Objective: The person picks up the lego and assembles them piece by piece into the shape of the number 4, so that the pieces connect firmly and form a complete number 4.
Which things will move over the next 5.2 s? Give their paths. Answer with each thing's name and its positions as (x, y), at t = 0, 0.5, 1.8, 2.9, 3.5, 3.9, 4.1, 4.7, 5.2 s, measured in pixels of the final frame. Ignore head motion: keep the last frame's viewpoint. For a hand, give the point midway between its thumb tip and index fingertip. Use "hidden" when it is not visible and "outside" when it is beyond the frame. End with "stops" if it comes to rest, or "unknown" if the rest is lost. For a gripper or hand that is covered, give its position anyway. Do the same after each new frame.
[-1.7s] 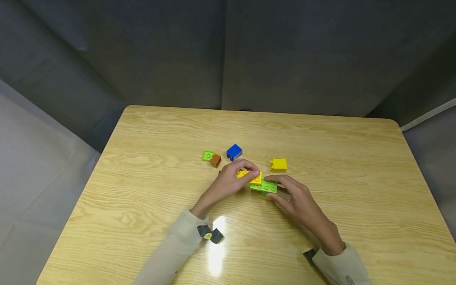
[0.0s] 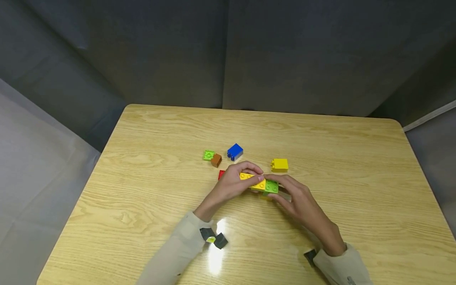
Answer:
red square lego brick: (222, 173) (222, 173) (222, 173) (224, 176) (226, 178) (228, 172) (228, 165) (248, 169) (266, 179)
left hand: (268, 175) (268, 176) (263, 182) (238, 175) (238, 177) (240, 171) (241, 164) (255, 171) (271, 182)

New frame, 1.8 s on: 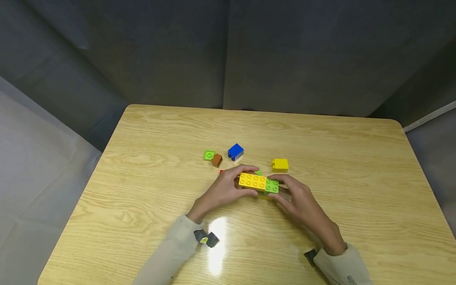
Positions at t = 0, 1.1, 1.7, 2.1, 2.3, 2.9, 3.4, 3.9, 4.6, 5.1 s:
red square lego brick: (222, 172) (225, 176) (226, 178) (228, 172) (228, 165) (249, 169) (266, 179) (269, 182) stops
left hand: (264, 181) (238, 175) (238, 177) (240, 171) (241, 164) (256, 171) (272, 182) (274, 186) (273, 182) (272, 182)

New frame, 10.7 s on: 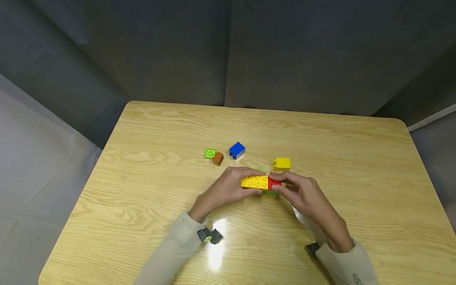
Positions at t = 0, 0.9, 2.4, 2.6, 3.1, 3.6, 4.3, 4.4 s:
left hand: (269, 183) (269, 182) (269, 183) (269, 183) (269, 183) (269, 183) (260, 178) (256, 173)

